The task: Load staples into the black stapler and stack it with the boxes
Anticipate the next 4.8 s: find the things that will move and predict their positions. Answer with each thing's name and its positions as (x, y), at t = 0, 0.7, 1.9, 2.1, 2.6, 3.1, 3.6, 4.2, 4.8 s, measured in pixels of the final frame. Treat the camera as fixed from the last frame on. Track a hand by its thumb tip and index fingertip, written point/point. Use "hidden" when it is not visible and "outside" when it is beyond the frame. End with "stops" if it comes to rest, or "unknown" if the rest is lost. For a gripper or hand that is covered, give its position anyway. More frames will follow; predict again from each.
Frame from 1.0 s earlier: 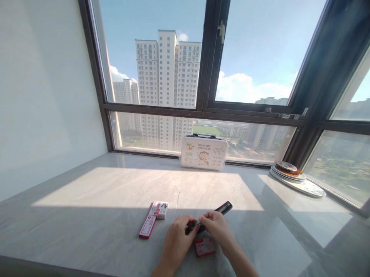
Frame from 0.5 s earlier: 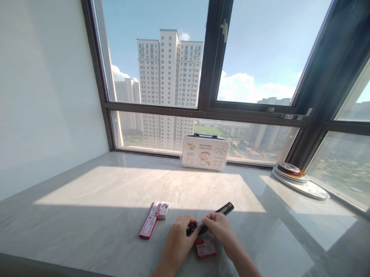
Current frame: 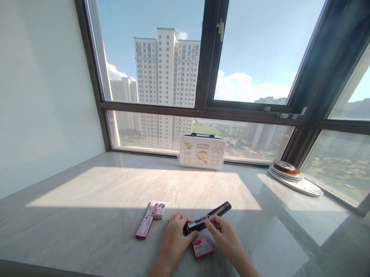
black stapler: (206, 219) (198, 226) (211, 242) (211, 242) (210, 240) (212, 240) (211, 241) (213, 241) (210, 239)
red staple box: (202, 247) (202, 247) (202, 247) (202, 247) (202, 247) (202, 247) (202, 247) (202, 247) (204, 263)
pink and white staple box: (145, 227) (145, 227) (149, 227) (154, 237) (207, 249) (211, 254) (211, 254) (211, 254) (207, 260)
pink and white staple box: (152, 209) (152, 209) (152, 209) (152, 209) (152, 209) (153, 208) (182, 245) (201, 245) (199, 245)
small white staple box: (160, 210) (160, 210) (160, 210) (160, 210) (160, 210) (160, 210) (160, 210) (161, 210) (194, 223)
left hand: (194, 231)/(193, 225) (195, 234)/(194, 228) (152, 235)/(157, 220) (148, 250)/(153, 236) (201, 267)/(204, 232) (152, 216)/(155, 208) (182, 258)/(183, 238) (174, 210)/(171, 215) (197, 220)/(193, 237)
right hand: (207, 222)/(208, 231) (205, 231)/(206, 227) (221, 242)/(215, 238) (216, 246)/(213, 239) (213, 248)/(210, 239) (216, 246)/(212, 237) (215, 247)/(211, 237) (211, 258)/(217, 232) (209, 268)/(203, 241)

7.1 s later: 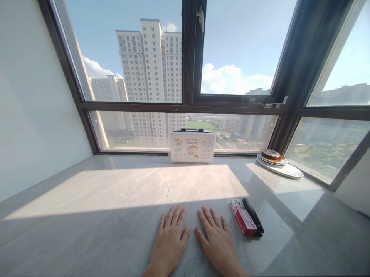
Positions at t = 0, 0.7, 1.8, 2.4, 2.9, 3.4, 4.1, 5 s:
black stapler: (253, 216) (253, 216) (253, 216) (253, 216) (245, 216) (208, 222) (212, 227) (202, 225)
red staple box: (244, 229) (244, 229) (244, 229) (244, 229) (236, 227) (211, 226) (181, 225) (181, 225)
pink and white staple box: (245, 225) (245, 225) (245, 225) (245, 225) (236, 224) (204, 218) (164, 210) (164, 210)
pink and white staple box: (247, 219) (247, 219) (247, 219) (247, 219) (238, 219) (190, 221) (153, 235) (154, 229)
small white staple box: (238, 205) (238, 205) (238, 205) (238, 205) (231, 204) (192, 206) stops
left hand: (189, 228)/(188, 210) (188, 228)/(188, 211) (187, 237)/(187, 217) unknown
right hand: (198, 229)/(199, 210) (198, 229)/(199, 211) (199, 233)/(200, 214) (209, 227)/(205, 216) (242, 211)/(241, 221) (208, 217)/(207, 219) (212, 223)/(211, 222) (205, 229)/(197, 213)

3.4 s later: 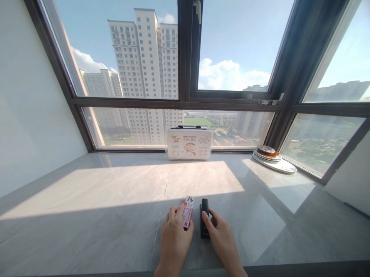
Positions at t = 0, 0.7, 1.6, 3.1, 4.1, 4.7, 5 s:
red staple box: (208, 221) (178, 220) (178, 220) (190, 240) (189, 239) (197, 237) (197, 237)
pink and white staple box: (200, 213) (161, 207) stops
pink and white staple box: (187, 217) (150, 231) (151, 225) stops
left hand: (189, 220)/(185, 206) (153, 229)/(150, 222) (201, 258)/(199, 226) (182, 250)/(184, 236) (179, 245)/(176, 239) (188, 236)/(189, 231) (188, 233)/(189, 234)
right hand: (205, 213)/(203, 214) (208, 218)/(208, 217) (202, 224)/(194, 209) (194, 226)/(193, 223) (202, 233)/(204, 242) (222, 226)/(227, 229) (205, 211)/(208, 211)

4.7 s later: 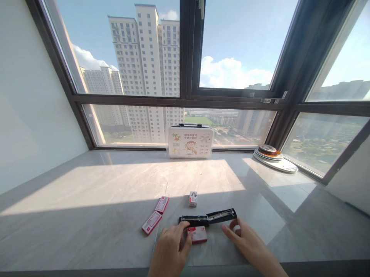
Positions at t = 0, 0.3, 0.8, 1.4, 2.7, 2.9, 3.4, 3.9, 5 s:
black stapler: (208, 219) (202, 217) (198, 214) (209, 214) (159, 213) (153, 211) (152, 211) (152, 211) (156, 210)
red staple box: (197, 234) (197, 234) (197, 234) (159, 225) hidden hidden hidden (142, 220) (144, 220)
pink and white staple box: (162, 205) (162, 205) (162, 205) (162, 204) (146, 202) (141, 200) (141, 200) (139, 201) (142, 203)
pink and white staple box: (152, 222) (152, 222) (152, 222) (152, 223) hidden hidden hidden (132, 222) (135, 220)
small white staple box: (193, 199) (193, 199) (193, 199) (193, 199) (153, 202) (148, 200) (148, 201) (146, 201) (150, 202)
left hand: (189, 234)/(190, 229) (189, 230)/(190, 231) (203, 241)/(201, 234) (162, 225)/(160, 225) (153, 216)/(158, 203) (147, 214)/(152, 201) (145, 212)/(152, 200) (140, 216)/(147, 204) (181, 213)/(176, 200)
right hand: (223, 224)/(228, 227) (207, 209)/(210, 209) (196, 217)/(198, 214) (207, 213)/(208, 211) (162, 207)/(156, 206) (155, 206)/(151, 203) (155, 205)/(151, 202) (174, 205)/(176, 198) (201, 210)/(197, 206)

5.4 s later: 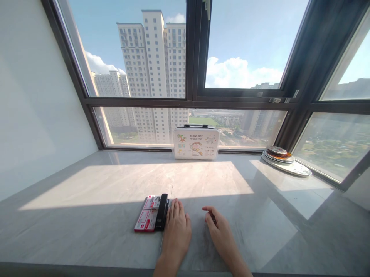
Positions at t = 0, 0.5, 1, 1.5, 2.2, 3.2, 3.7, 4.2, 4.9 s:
black stapler: (162, 211) (162, 212) (162, 212) (162, 212) (162, 212) (170, 214) (194, 213) (204, 206) (204, 206)
red staple box: (150, 220) (151, 221) (151, 221) (151, 221) (151, 221) (151, 221) (151, 221) (152, 221) (202, 230)
left hand: (188, 215)/(182, 202) (193, 224)/(191, 207) unknown
right hand: (209, 213)/(204, 208) (201, 222)/(200, 206) (200, 223)/(199, 207) (200, 225)/(199, 208) (199, 226)/(198, 209) (168, 211)/(168, 195) (192, 207)/(192, 203) (234, 205)/(225, 202) (209, 221)/(212, 233)

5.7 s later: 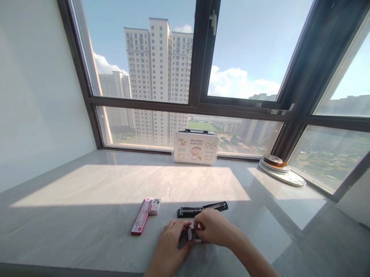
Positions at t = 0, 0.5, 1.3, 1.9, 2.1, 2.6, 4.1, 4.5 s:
black stapler: (202, 209) (202, 209) (206, 216) (206, 216) (206, 217) (200, 220) (203, 225) (202, 224)
red staple box: (195, 234) (204, 234) (199, 232) stops
pink and white staple box: (140, 223) (140, 223) (140, 223) (140, 223) (140, 223) (140, 223) (140, 223) (152, 236)
left hand: (190, 241)/(193, 226) (190, 231)/(192, 224) (190, 227)/(189, 221) (190, 227)/(188, 222) (190, 228)/(189, 221) (190, 228)/(189, 220) (175, 228)/(180, 211) (149, 245)/(152, 234)
right hand: (203, 231)/(198, 233) (211, 238)/(210, 229) (196, 218)/(193, 217) (196, 225)/(196, 223) (205, 225)/(205, 228) (204, 210)/(207, 210) (212, 217)/(206, 215) (208, 221)/(205, 219)

